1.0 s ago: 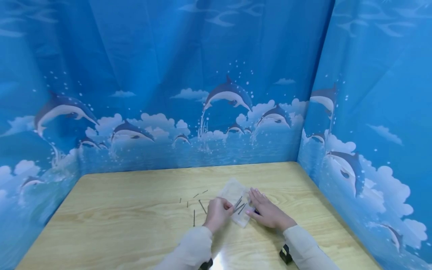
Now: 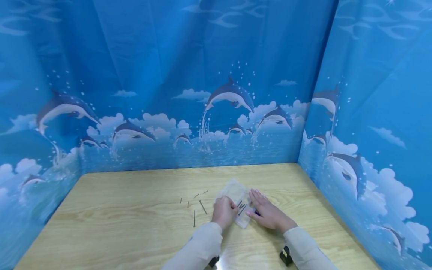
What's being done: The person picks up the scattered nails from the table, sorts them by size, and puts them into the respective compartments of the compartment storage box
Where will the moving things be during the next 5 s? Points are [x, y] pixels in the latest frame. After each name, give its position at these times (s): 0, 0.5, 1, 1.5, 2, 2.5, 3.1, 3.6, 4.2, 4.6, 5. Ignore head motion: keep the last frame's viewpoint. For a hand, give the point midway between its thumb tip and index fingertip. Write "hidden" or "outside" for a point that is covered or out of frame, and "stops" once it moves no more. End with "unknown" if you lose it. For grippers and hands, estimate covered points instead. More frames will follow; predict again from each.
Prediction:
left hand: [238, 211] [237, 211] [238, 211] [234, 207] [220, 207] [202, 213] [194, 225] [195, 227] [195, 226] [194, 225] [192, 225]

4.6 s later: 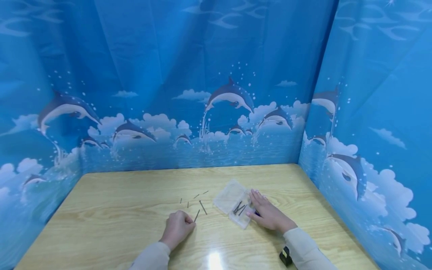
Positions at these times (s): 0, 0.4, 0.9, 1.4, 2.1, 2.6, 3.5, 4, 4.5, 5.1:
long dark nail: [196, 216] [196, 216] [196, 216] [197, 215] [222, 204] [236, 206] [240, 207] stops
left hand: [193, 225] [192, 225] [190, 223] [192, 221] [217, 211] [233, 212] [237, 212] [237, 212] [238, 212] [230, 205]

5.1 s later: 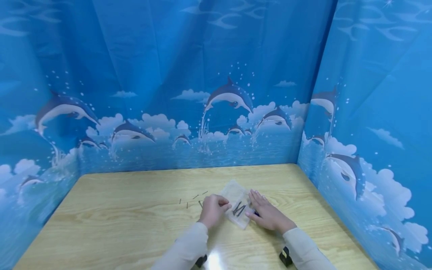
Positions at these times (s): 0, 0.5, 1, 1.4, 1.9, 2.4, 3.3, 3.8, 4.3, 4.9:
long dark nail: [201, 205] [201, 205] [202, 207] [202, 208] [205, 209] [205, 208] [202, 206] [212, 203] [230, 204] [239, 207]
left hand: [230, 205] [207, 200] [198, 202] [199, 202] [199, 204] [199, 204] [196, 203] [204, 203] [223, 205] [235, 210]

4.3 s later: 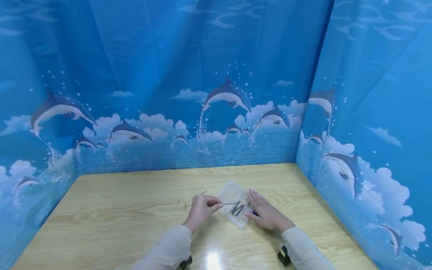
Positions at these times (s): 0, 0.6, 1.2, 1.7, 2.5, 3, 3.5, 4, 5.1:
long dark nail: [229, 204] [237, 207] stops
left hand: [222, 205] [234, 210] [236, 211] [236, 212] [236, 212] [236, 212] [236, 211] [211, 202] [177, 205]

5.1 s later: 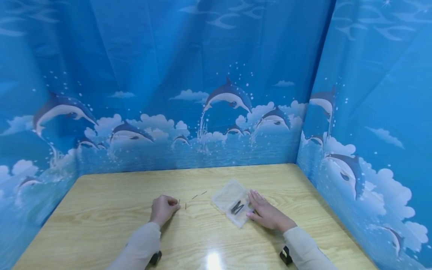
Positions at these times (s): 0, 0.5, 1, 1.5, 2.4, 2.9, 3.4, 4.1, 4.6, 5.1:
short thin nail: [179, 202] [179, 201] [181, 201] [180, 201] [177, 199] [196, 199] [225, 206] [242, 215] stops
left hand: [177, 205] [178, 205] [176, 203] [176, 204] [174, 201] [194, 201] [223, 208] [240, 217] stops

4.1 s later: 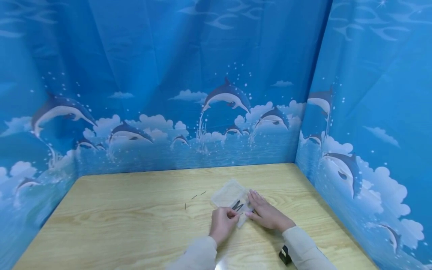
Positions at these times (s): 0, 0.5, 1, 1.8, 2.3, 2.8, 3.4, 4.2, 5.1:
left hand: [239, 217] [239, 217] [239, 217] [230, 209] [207, 205] [185, 205] stops

